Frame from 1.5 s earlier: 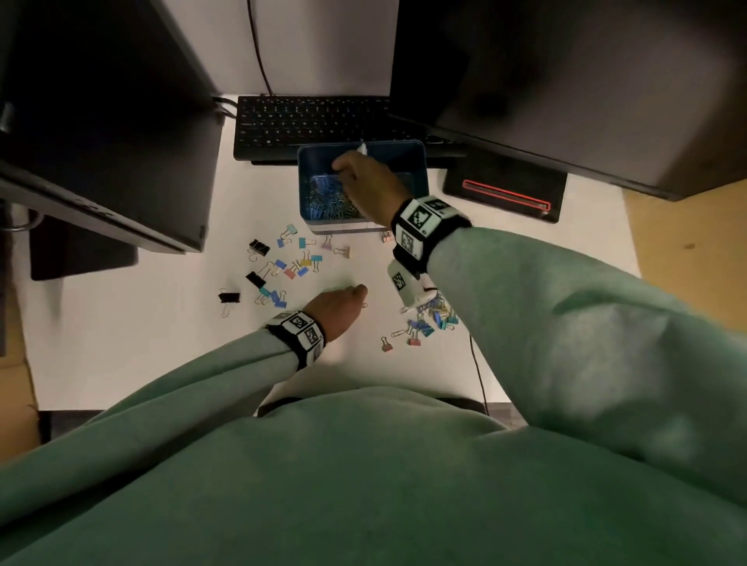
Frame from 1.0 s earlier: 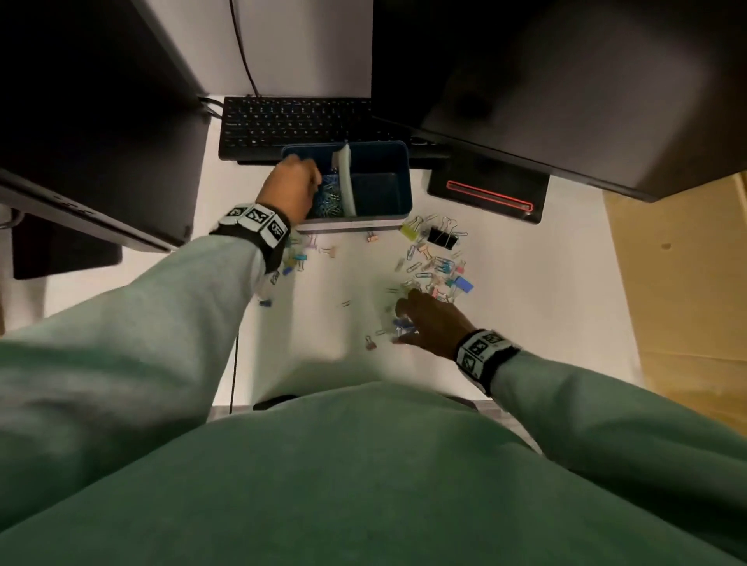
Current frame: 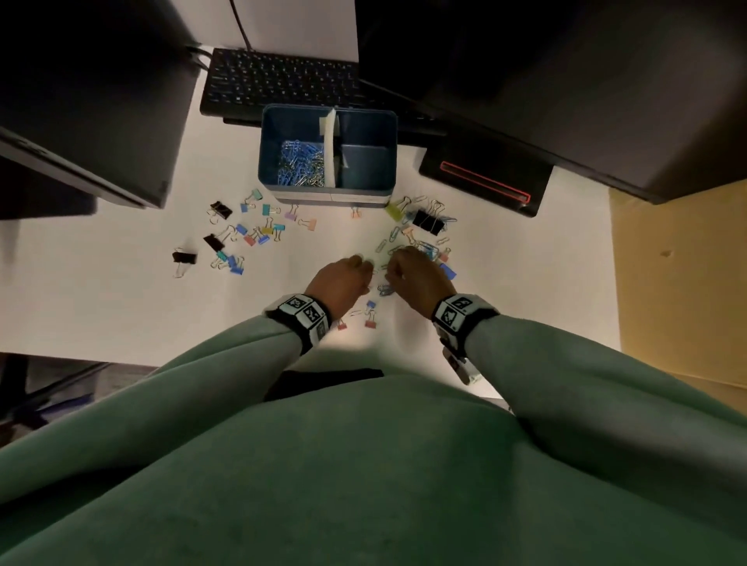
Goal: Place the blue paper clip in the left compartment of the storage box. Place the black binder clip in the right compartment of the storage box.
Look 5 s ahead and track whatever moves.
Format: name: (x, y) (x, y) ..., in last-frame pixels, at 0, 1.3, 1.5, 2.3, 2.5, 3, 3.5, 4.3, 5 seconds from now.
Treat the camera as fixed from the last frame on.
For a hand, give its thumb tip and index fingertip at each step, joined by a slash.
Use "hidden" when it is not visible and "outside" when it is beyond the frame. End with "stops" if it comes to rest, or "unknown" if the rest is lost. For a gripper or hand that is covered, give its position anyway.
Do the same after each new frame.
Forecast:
blue paper clip: hidden (348, 274) (351, 274) (311, 199) hidden hidden hidden hidden hidden
left hand: (364, 285)/(364, 280) (339, 287)/(340, 265) (338, 274)/(336, 272) (306, 226)/(302, 218) (316, 288)/(318, 264) (295, 268)/(303, 270) (324, 292)/(319, 280) (315, 262)/(332, 253) (332, 273)/(328, 278)
right hand: (391, 272)/(395, 273) (362, 281)/(362, 265) (367, 272)/(367, 271) (329, 208)/(327, 203) (356, 273)/(343, 263) (409, 247)/(403, 253) (396, 277)/(396, 275) (378, 247)/(379, 237) (383, 223)/(378, 233)

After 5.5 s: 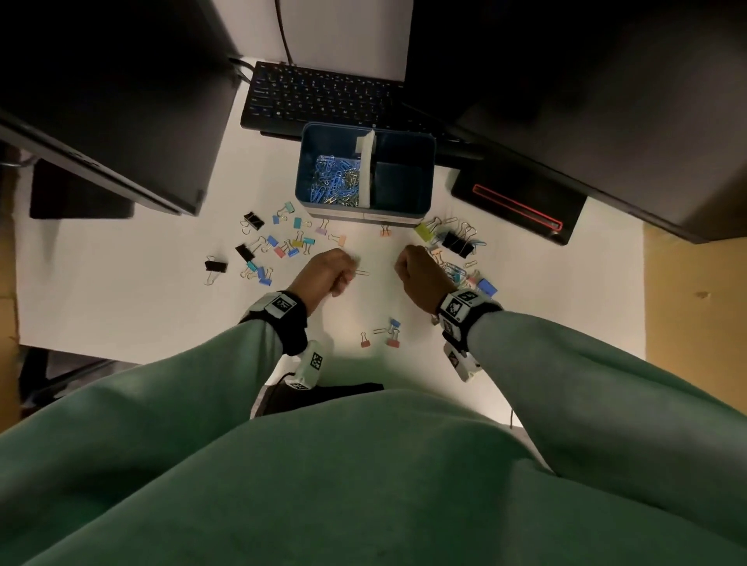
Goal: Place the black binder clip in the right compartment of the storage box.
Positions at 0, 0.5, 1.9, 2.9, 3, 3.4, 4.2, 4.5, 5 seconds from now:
blue paper clip: hidden hidden (425, 288) (396, 292) (396, 288) (381, 288) stops
left hand: (358, 262)/(356, 272) (336, 218)/(342, 220) (382, 307)/(400, 284) (397, 298)/(381, 259) (396, 296)/(390, 264) (375, 285)/(378, 282) (350, 244)/(348, 248) (327, 171)/(324, 153) (359, 299)/(362, 297)
right hand: (403, 265)/(403, 267) (364, 159)/(345, 161) (480, 292)/(476, 288) (459, 272)/(468, 255) (455, 272)/(461, 261) (405, 293)/(411, 274) (404, 237)/(406, 236) (345, 168)/(346, 164) (412, 298)/(414, 295)

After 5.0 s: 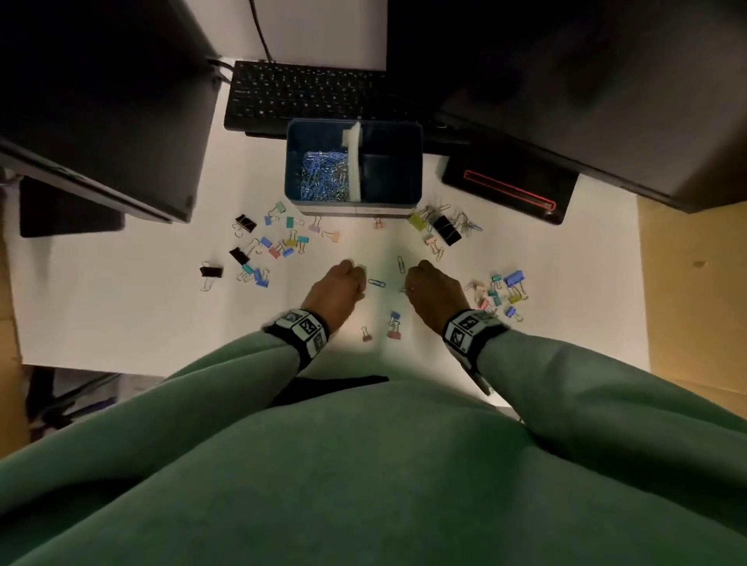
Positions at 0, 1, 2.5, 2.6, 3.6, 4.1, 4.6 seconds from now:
blue paper clip: (377, 282) (366, 261) hidden hidden hidden hidden hidden
left hand: (357, 294)/(360, 292) (365, 261)/(366, 262) (425, 238)/(435, 226) (421, 239)/(428, 224) (428, 263)/(425, 246) (419, 265)/(447, 240) (380, 264)/(401, 248)
right hand: (410, 289)/(412, 286) (402, 257)/(401, 256) (467, 239)/(463, 222) (458, 244)/(452, 231) (448, 211)/(450, 201) (476, 232)/(471, 224) (438, 236)/(448, 228)

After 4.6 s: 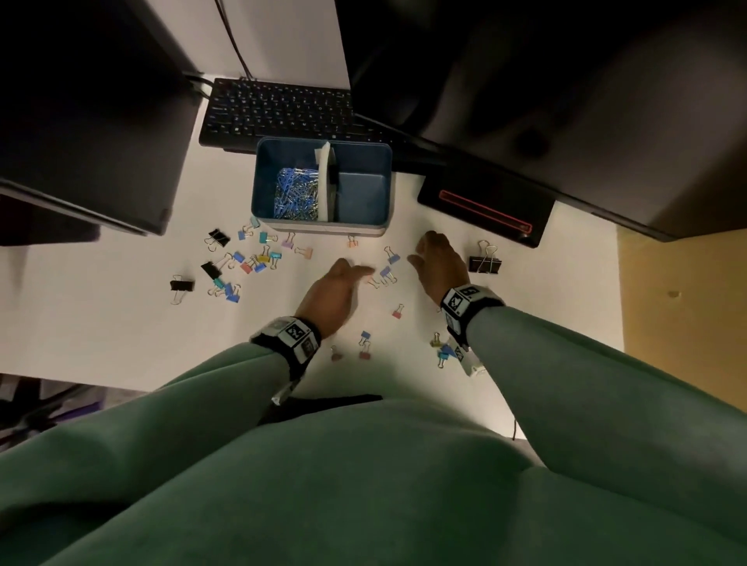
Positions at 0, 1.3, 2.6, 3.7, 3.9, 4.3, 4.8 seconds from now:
large blue binder clip: hidden hidden (476, 303) (496, 303) (496, 303) (496, 303) (444, 294)
left hand: (350, 283)/(372, 267) (341, 284)/(341, 270) (424, 354)/(453, 330) (424, 320)/(419, 313) (442, 311)/(440, 297) (393, 313)/(397, 307) (278, 191)/(280, 185)
right hand: (411, 256)/(422, 249) (429, 268)/(416, 262) (478, 324)/(492, 305) (492, 340)/(509, 332) (472, 360)/(484, 347) (493, 319)/(515, 295) (450, 317)/(464, 294)

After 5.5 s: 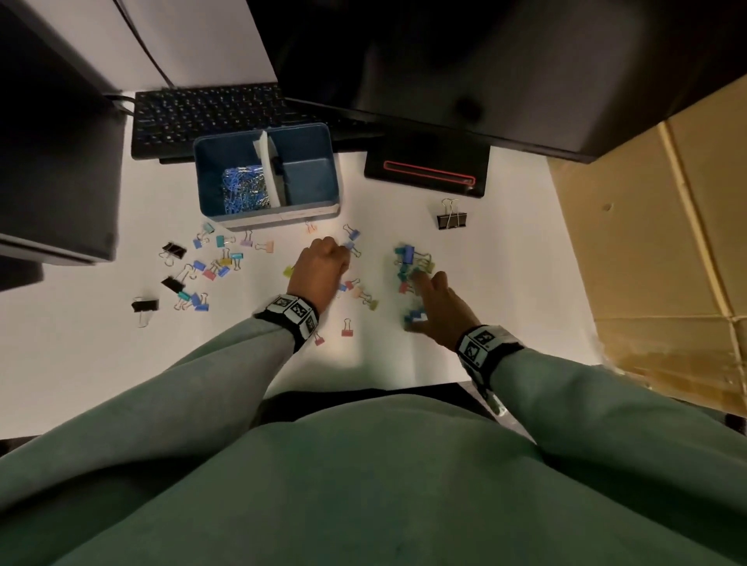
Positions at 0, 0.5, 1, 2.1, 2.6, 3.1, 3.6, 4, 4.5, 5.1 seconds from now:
large black binder clip: (452, 219) (436, 223) (382, 254) (301, 172) (297, 182) (297, 182) hidden hidden hidden hidden
black binder clip: (174, 250) (174, 250) (174, 250) hidden (172, 251) (231, 275) hidden hidden hidden hidden
large blue binder clip: (407, 253) (407, 253) (374, 268) (352, 268) (352, 268) (352, 268) (352, 268) hidden hidden hidden
left hand: (333, 275)/(337, 273) (219, 176)/(226, 172) (368, 307)/(360, 258) (273, 177)/(281, 164) (200, 279)/(168, 248) (239, 289)/(236, 271) (269, 175)/(266, 147) (244, 271)/(211, 234) (252, 270)/(252, 269) (184, 257)/(164, 220)
right hand: (404, 330)/(415, 275) (418, 242)/(432, 215) (370, 303)/(376, 249) (306, 188)/(285, 156) (332, 290)/(338, 246) (353, 248)/(350, 241) (329, 171)/(323, 161) (321, 301)/(317, 249) (324, 262)/(330, 260) (336, 268)/(344, 230)

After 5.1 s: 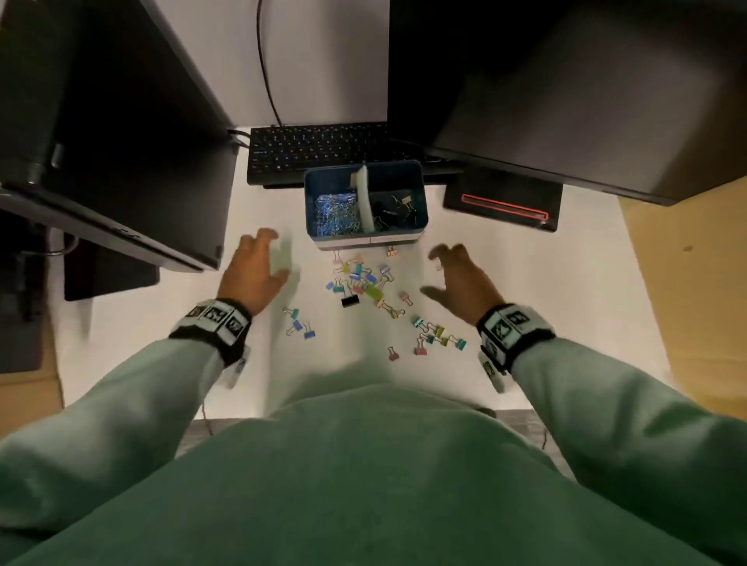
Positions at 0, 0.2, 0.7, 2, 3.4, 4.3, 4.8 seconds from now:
black binder clip: (240, 311) (239, 311) (306, 309) hidden hidden hidden hidden
lime green binder clip: (375, 293) (375, 293) (375, 293) (375, 293) (399, 290) (411, 207) (411, 207)
left hand: (290, 271)/(278, 238) (291, 345)/(259, 298) (314, 324)/(309, 312) (342, 301)/(356, 282) (351, 293)/(354, 287) (322, 321)/(311, 285) (358, 312)/(360, 297)
right hand: (422, 290)/(431, 255) (433, 372)/(440, 304) (394, 306)/(398, 291) (403, 235)/(406, 235) (394, 300)/(400, 280) (384, 321)/(367, 278) (393, 300)/(390, 293)

